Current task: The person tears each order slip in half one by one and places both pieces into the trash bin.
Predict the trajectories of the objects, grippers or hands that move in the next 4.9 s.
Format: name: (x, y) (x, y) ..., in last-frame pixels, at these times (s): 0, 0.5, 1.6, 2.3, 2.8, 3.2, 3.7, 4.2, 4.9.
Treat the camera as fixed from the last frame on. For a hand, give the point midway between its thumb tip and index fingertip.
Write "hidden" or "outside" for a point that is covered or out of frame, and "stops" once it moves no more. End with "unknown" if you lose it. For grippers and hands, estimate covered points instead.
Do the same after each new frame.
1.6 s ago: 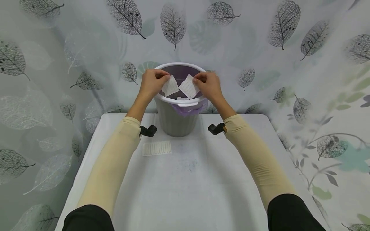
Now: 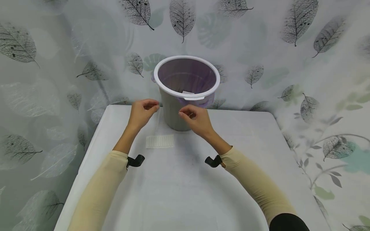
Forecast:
white printed order slip: (160, 141) (160, 141) (156, 144) (157, 145) (163, 144) (167, 143) (170, 144) (173, 145) (177, 144)
left hand: (160, 105) (157, 121) (150, 139) (153, 141) (158, 139) (163, 138) (171, 136) (175, 136) (178, 134)
right hand: (181, 113) (173, 128) (169, 140) (168, 139) (168, 136) (171, 135) (174, 135) (178, 135) (180, 134)

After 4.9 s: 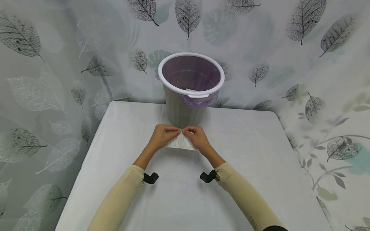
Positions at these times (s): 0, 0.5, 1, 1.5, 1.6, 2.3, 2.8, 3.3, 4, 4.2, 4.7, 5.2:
white printed order slip: (181, 141) (180, 138) (180, 136) (180, 136) stops
right hand: (183, 132) (187, 130) (187, 130) (187, 129) (187, 129) (188, 129) stops

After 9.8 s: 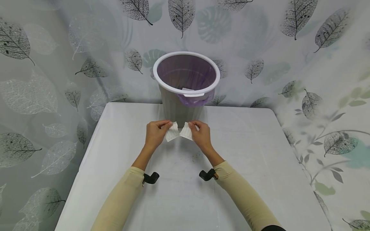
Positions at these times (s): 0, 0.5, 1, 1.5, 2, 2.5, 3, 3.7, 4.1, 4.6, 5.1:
white printed order slip: (178, 132) (178, 132) (171, 132) (168, 130) (169, 114) (172, 89) (175, 75) (178, 75) (178, 76) (177, 77) (177, 87)
torn half of white order slip: hidden hidden (189, 131) (193, 130) (199, 114) (201, 87) (195, 77) (195, 78) (195, 79) (195, 79) hidden
left hand: (173, 123) (173, 123) (172, 123) (169, 119) (170, 103) (173, 76) (174, 63) (177, 64) (178, 65) stops
right hand: (191, 124) (192, 124) (194, 124) (198, 123) (204, 104) (206, 76) (202, 67) (201, 70) stops

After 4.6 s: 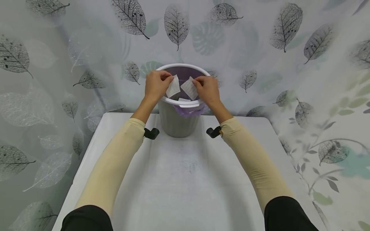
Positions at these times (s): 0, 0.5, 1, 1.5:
white printed order slip: (173, 87) (173, 96) hidden hidden
left hand: (174, 76) (173, 77) (166, 77) (146, 79)
right hand: (194, 81) (195, 82) (203, 81) (222, 82)

